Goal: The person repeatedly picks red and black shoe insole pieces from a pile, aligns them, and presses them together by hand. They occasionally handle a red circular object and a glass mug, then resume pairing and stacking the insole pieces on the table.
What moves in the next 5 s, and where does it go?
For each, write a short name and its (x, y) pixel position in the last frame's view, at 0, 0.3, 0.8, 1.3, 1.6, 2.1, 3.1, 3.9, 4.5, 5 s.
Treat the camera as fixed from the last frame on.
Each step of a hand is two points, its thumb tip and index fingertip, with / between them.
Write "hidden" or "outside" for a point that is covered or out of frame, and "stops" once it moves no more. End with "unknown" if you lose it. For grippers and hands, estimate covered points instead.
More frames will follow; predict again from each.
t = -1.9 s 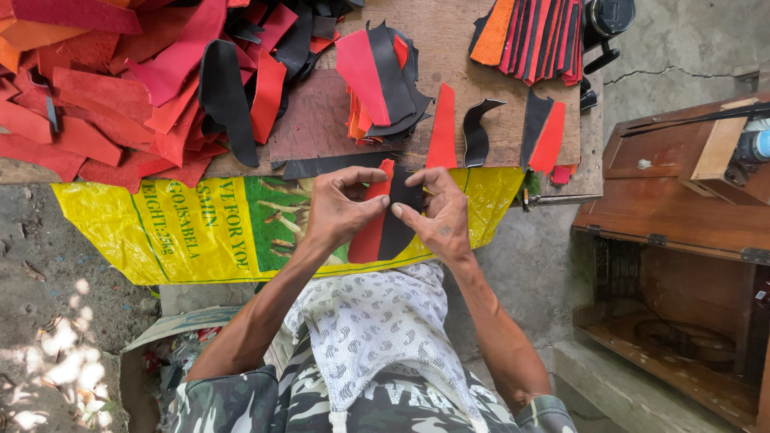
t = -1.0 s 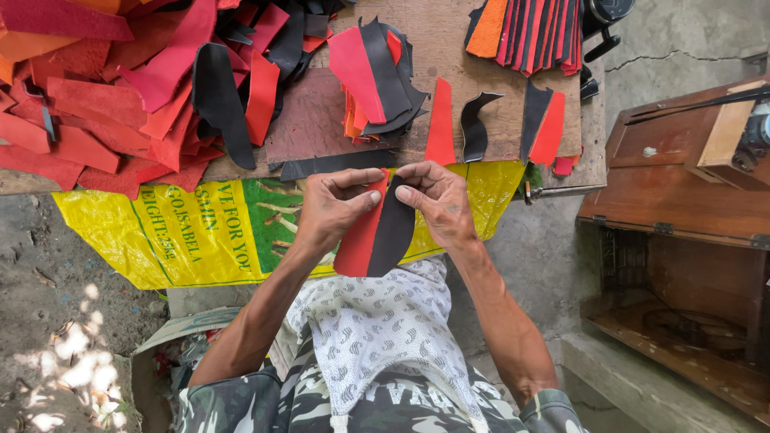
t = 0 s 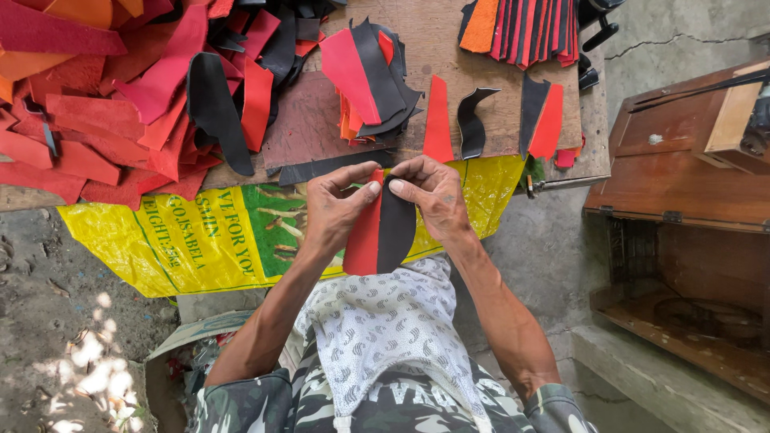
joined red and black insole: (380, 226) (380, 225) (378, 221) (376, 215) (379, 219) (385, 224) (384, 218) (385, 202) (387, 191) (383, 174)
left hand: (377, 186)/(376, 166) (376, 187)/(376, 170) (373, 182)/(373, 166) (374, 183)/(374, 162) (376, 187)/(373, 161) (378, 186)/(375, 165) (378, 189)/(379, 187) (374, 178)/(375, 176) (378, 182)/(371, 195) (372, 168)/(370, 178)
right hand: (395, 186)/(397, 171) (393, 187)/(394, 174) (391, 185)/(390, 174) (391, 183)/(391, 177) (391, 187)/(391, 176) (393, 191)/(395, 194) (391, 181)/(395, 187) (389, 183)/(388, 179) (392, 187)/(388, 186) (389, 196)/(381, 189)

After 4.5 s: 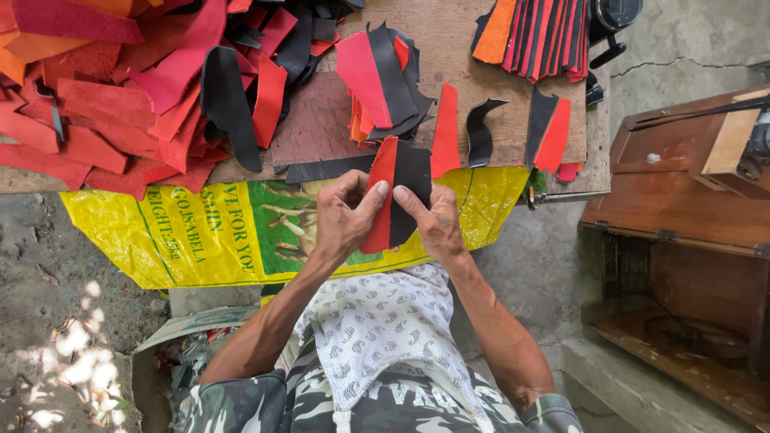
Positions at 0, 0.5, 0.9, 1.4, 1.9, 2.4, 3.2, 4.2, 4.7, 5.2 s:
joined red and black insole: (393, 195) (391, 178) (392, 172) (375, 154) (376, 89) (380, 81) stops
orange insole piece: (494, 32) (494, 32) (494, 32) (494, 32) (494, 32) (500, 9) outside (392, 209) (335, 182) (392, 193)
black insole piece: hidden hidden hidden hidden hidden hidden (474, 37) (401, 228) (443, 193) (429, 182)
left hand: (384, 186)/(376, 198) (379, 172)/(376, 181) (390, 174)/(391, 169) (371, 151)/(353, 123) (371, 96)/(360, 54) (483, 73)/(501, 51) (446, 9)/outside (387, 204)/(390, 203) (310, 169)/(310, 158) (404, 182)/(404, 174)
right hand: (398, 191)/(394, 190) (395, 200)/(387, 193) (392, 202)/(390, 202) (384, 204)/(382, 211) (474, 166)/(472, 161) (522, 64)/(524, 22) (502, 46)/(501, 23) (408, 235)/(424, 228) (481, 192)/(482, 174) (439, 213)/(458, 190)

